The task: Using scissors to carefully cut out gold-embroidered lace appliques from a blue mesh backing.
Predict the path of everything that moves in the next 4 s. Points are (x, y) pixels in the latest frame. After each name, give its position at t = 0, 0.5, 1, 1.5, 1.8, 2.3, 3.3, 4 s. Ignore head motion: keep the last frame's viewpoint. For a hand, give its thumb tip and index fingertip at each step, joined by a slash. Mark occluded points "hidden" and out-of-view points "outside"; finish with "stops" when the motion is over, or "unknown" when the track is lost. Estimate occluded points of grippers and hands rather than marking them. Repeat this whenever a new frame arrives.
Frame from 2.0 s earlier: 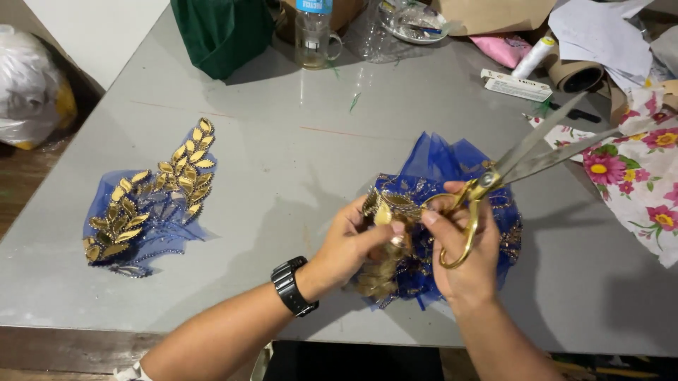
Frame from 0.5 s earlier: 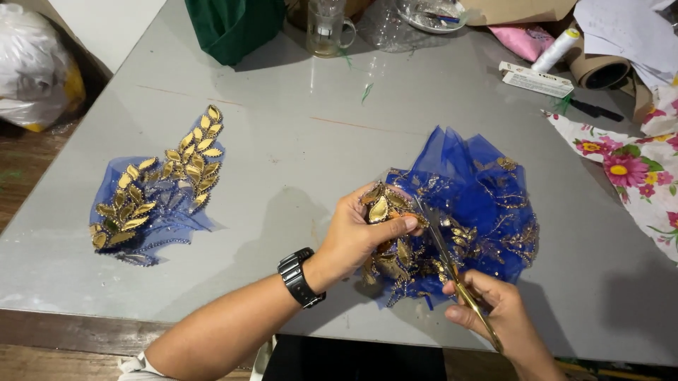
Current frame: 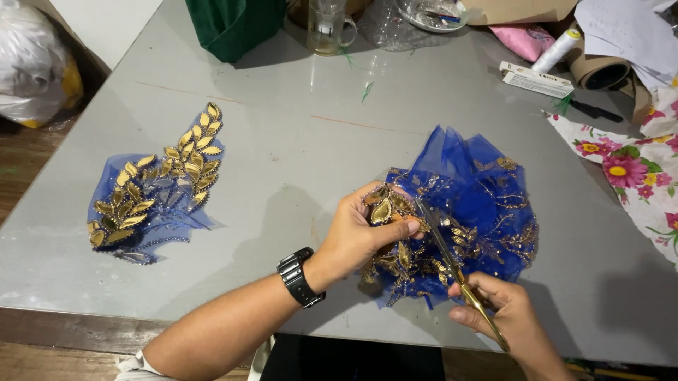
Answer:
gold-handled scissors: (457, 273) (460, 272) (463, 271) (469, 273) (473, 276) (479, 278) (482, 278) (458, 289)
left hand: (417, 225)/(412, 204) (419, 228)/(409, 208) (422, 233)/(411, 208) (416, 224)/(413, 224) (415, 219)/(407, 223) (415, 221)/(410, 224) (416, 225)/(410, 228) (406, 209)/(408, 202)
right hand: (449, 313)/(449, 296) (453, 315)/(455, 298) (462, 318)/(468, 306) (470, 326)/(472, 302) (473, 325)/(473, 301) (478, 324)/(483, 309) (481, 332)/(493, 318) (446, 336)/(459, 311)

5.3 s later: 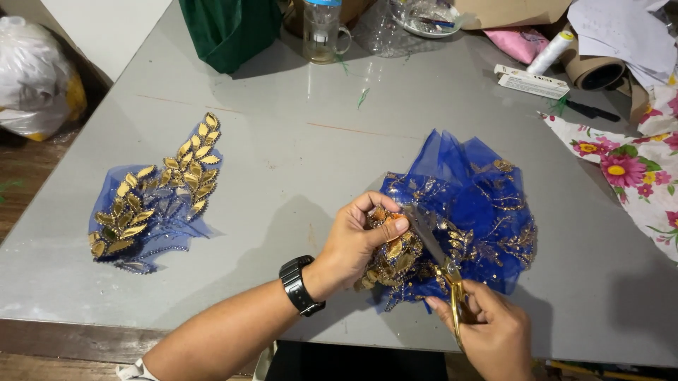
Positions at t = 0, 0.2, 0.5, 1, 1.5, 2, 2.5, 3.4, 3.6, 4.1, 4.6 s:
gold-handled scissors: (449, 269) (449, 269) (449, 270) (450, 271) (450, 270) (456, 272) (465, 280) (468, 283) (470, 285) (473, 285) (476, 284)
left hand: (405, 224)/(395, 211) (405, 224)/(396, 213) (406, 225)/(397, 212) (408, 229)/(399, 216) (408, 228)/(400, 214) (408, 227)/(400, 210) (411, 227)/(402, 202) (413, 238)/(408, 204) (413, 241)/(409, 204) (417, 248)/(415, 206) (418, 252)/(421, 208)
right hand: (433, 306)/(453, 290) (433, 306)/(456, 293) (433, 306)/(454, 292) (431, 307)/(452, 289) (431, 305)/(459, 288) (439, 313)/(449, 302) (456, 320)/(470, 291) (459, 323)/(473, 296) (463, 325)/(476, 298) (468, 329)/(476, 303) (473, 333)/(484, 308)

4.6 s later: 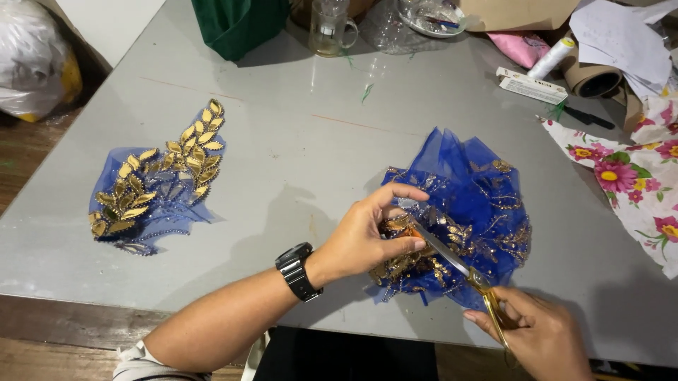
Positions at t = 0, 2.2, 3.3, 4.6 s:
gold-handled scissors: (475, 278) (527, 200) (521, 203) (528, 212)
gold leaf lace applique: (397, 249) (329, 110) (311, 118) (339, 107)
left hand: (423, 243)/(428, 200) (311, 111)/(289, 96) (303, 154)/(292, 131) (346, 92)/(339, 96)
right hand: (470, 325)/(481, 301) (495, 210)/(524, 197) (494, 211)/(528, 198) (494, 208)/(529, 204)

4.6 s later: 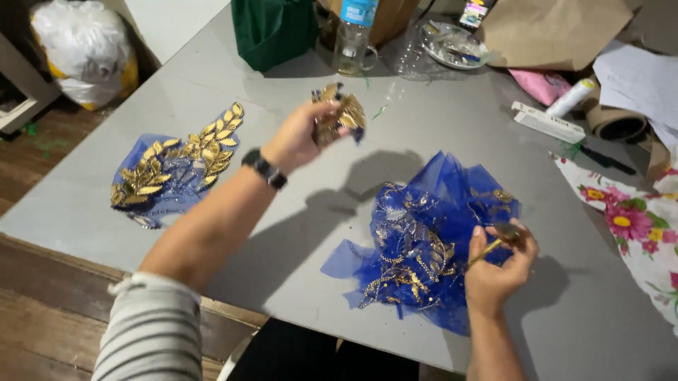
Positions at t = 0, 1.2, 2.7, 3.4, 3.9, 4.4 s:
gold-handled scissors: (505, 235) (485, 164) (492, 149) (463, 233) (466, 269) (472, 273)
gold leaf lace applique: (337, 116) (375, 183) (400, 197) (365, 193) (370, 200) (372, 202)
left hand: (343, 104)/(338, 107) (365, 172)/(360, 160) (363, 167)/(385, 182) (374, 189)/(387, 168) (386, 217)/(397, 186) (391, 222)/(382, 224)
right hand: (475, 228)/(507, 227) (418, 177)/(447, 162) (423, 188)/(448, 162) (431, 261)/(445, 242) (452, 311)/(474, 283) (464, 318)/(484, 289)

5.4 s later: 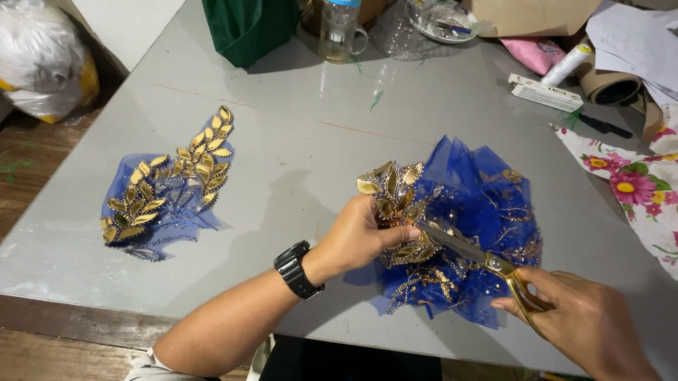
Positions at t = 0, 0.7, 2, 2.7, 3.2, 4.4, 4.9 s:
gold-handled scissors: (499, 266) (499, 271) (430, 260) (424, 252) (426, 255) (425, 256) (432, 256)
gold leaf lace applique: (397, 210) (387, 204) (378, 193) (371, 194) (378, 192) (382, 196) (381, 196)
left hand: (420, 233)/(374, 238) (403, 201)/(400, 212) (405, 206)/(387, 221) (404, 203)/(399, 211) (406, 208)/(400, 216) (406, 210)/(392, 215) (407, 215)/(399, 221)
right hand: (501, 311)/(520, 285) (466, 305)/(478, 278) (409, 289)/(425, 287) (401, 281)/(421, 280) (399, 281)/(420, 275) (400, 281)/(422, 275) (407, 281)/(430, 278)

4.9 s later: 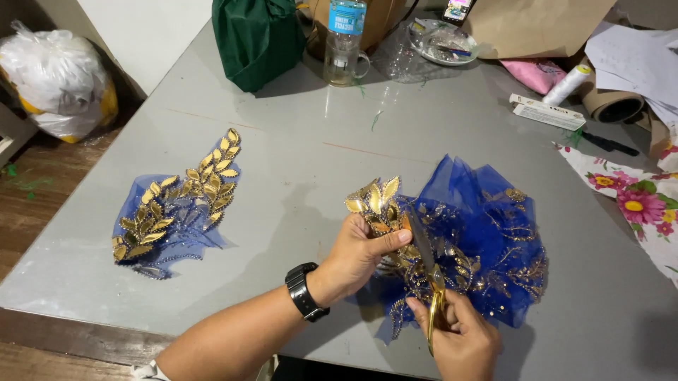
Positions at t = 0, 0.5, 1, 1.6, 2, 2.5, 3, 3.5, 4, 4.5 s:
gold-handled scissors: (435, 277) (436, 279) (436, 279) (438, 279) (466, 291) (449, 304) (452, 307) (461, 307) (473, 306) (488, 311)
gold leaf lace applique: (382, 218) (384, 219) (385, 220) (386, 221) (386, 224) (392, 226) (395, 228) (398, 232) (412, 254) (407, 258)
left hand: (408, 236)/(400, 242) (411, 238)/(400, 242) (411, 238)/(402, 244) (411, 239)/(385, 250) (409, 230)/(401, 208) (419, 244)/(419, 195) (420, 250)/(422, 195) (421, 255)/(424, 196) (420, 257)/(380, 186) (421, 281)/(443, 231)
right hand: (411, 302)/(433, 300) (411, 302)/(435, 305) (410, 305)/(433, 304) (415, 308)/(436, 301) (449, 326)/(447, 308) (439, 340)/(441, 331) (444, 344)/(446, 335) (454, 352)/(456, 333) (469, 348)/(474, 341) (495, 362)/(495, 346)

